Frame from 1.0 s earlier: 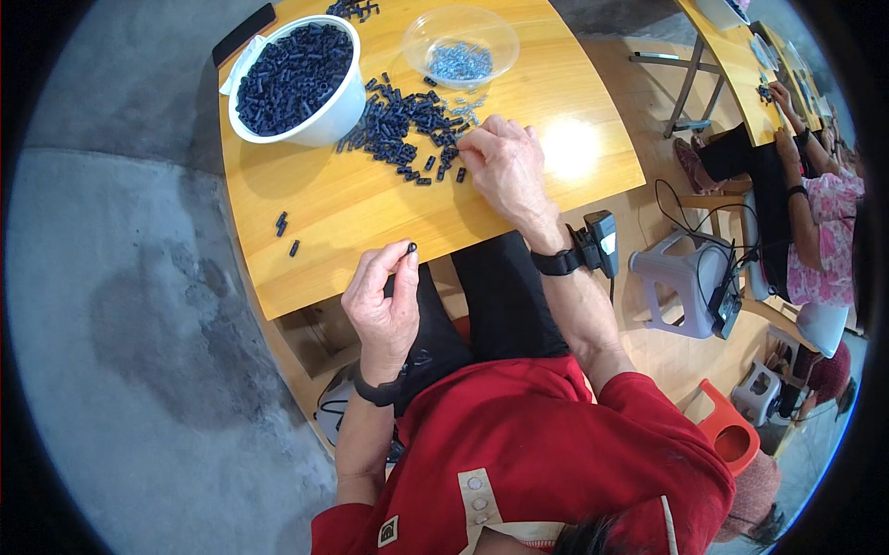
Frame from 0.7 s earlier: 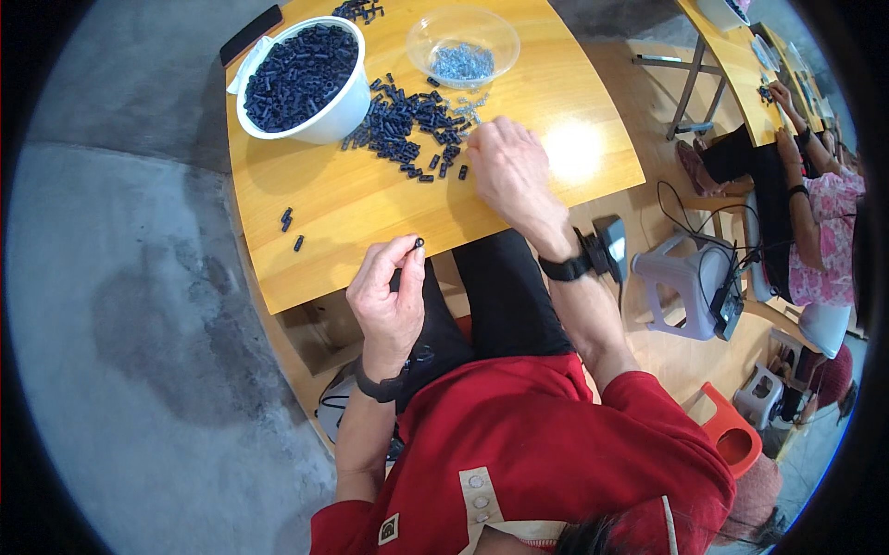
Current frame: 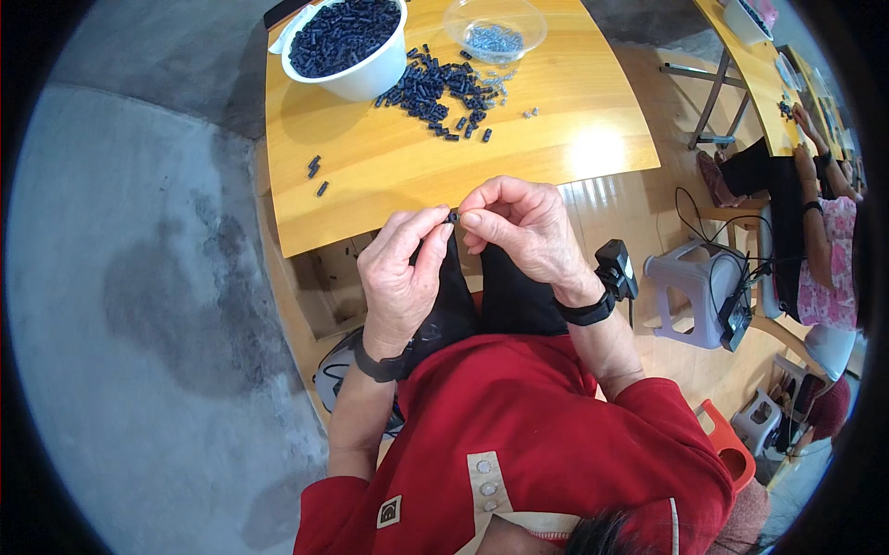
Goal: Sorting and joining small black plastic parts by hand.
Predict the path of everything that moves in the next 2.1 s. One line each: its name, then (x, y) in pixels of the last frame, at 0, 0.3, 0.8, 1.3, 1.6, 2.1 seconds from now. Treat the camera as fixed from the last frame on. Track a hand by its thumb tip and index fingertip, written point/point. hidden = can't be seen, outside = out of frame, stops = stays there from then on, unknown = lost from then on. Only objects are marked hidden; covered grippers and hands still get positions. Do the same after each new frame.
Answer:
small black plastic cylinder: (451, 216) (456, 220) (458, 225) (438, 222) (428, 221) (418, 212)
tiny metal spring: (458, 216) (462, 219) (462, 225) (442, 221) (432, 219) (422, 210)
left hand: (441, 227)/(442, 208) (446, 230)/(447, 212) (449, 233)/(450, 218) (439, 242)/(440, 230) (425, 228)/(422, 217) (418, 219)/(413, 207)
right hand: (467, 216)/(462, 213) (471, 214)/(466, 213) (472, 220)/(468, 220) (451, 233)/(457, 236) (452, 151)/(449, 139) (444, 124)/(429, 100)

